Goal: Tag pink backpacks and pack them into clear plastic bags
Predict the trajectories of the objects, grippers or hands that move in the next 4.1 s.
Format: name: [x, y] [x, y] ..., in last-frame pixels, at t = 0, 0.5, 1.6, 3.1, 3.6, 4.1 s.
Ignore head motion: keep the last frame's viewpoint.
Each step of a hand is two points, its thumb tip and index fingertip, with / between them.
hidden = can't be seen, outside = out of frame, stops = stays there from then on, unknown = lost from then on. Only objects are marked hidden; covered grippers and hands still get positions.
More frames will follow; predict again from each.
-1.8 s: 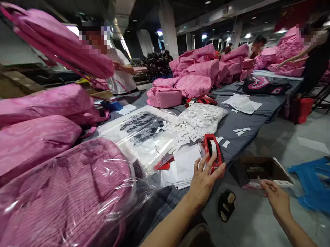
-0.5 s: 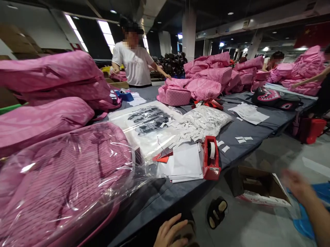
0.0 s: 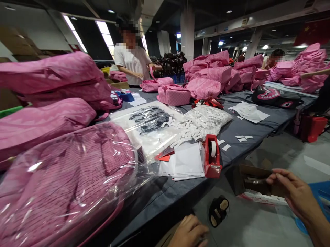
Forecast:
strip of clear tape: [260, 181] [225, 209] [195, 214] [221, 210] [191, 217] [193, 220]
right hand: [275, 171]/[274, 170] [233, 204]/[230, 197] [204, 220]/[196, 213] [222, 227]/[216, 219] [193, 230]/[194, 218] [199, 233]/[196, 222]

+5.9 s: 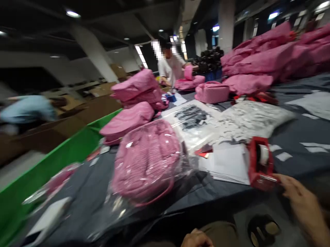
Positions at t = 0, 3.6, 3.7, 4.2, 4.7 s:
pink backpack in clear plastic bag: [146, 160] [149, 156] stops
right hand: [280, 175]/[273, 176] [134, 198]/[139, 201] [137, 193]/[140, 197] [140, 179]/[135, 173] [136, 190]/[138, 185]

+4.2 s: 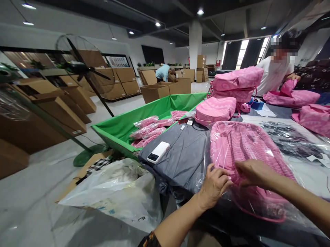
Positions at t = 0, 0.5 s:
right hand: [242, 182]/[243, 173] [238, 191]/[244, 189]

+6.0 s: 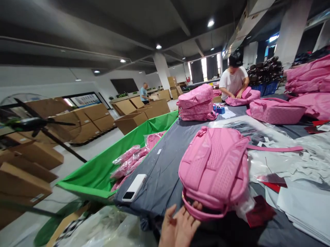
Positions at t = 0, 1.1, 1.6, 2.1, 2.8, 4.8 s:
pink backpack: [216, 167] [224, 171] [210, 167] [208, 165] [210, 168] hidden
left hand: [178, 202]/[191, 199] [209, 150]/[203, 142] [182, 147]/[183, 146] unknown

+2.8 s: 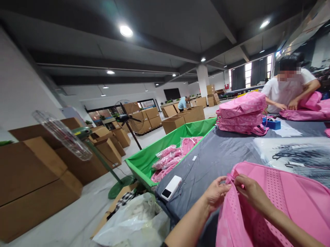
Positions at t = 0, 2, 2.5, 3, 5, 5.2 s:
pink backpack: [268, 209] hidden hidden outside [249, 203] [246, 201]

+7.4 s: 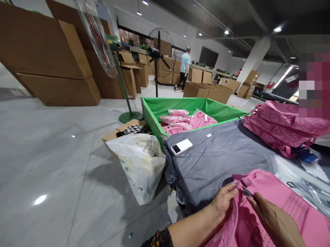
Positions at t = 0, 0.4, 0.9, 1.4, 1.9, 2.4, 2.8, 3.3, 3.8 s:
black thread snips: [249, 194] [250, 197] [252, 196] [251, 196] [248, 194] [249, 196] [250, 198] [250, 197] [231, 205]
right hand: [251, 202]/[249, 204] [253, 203]/[254, 210] [255, 203]/[258, 209] [253, 201]/[257, 210] [253, 200]/[254, 204] unknown

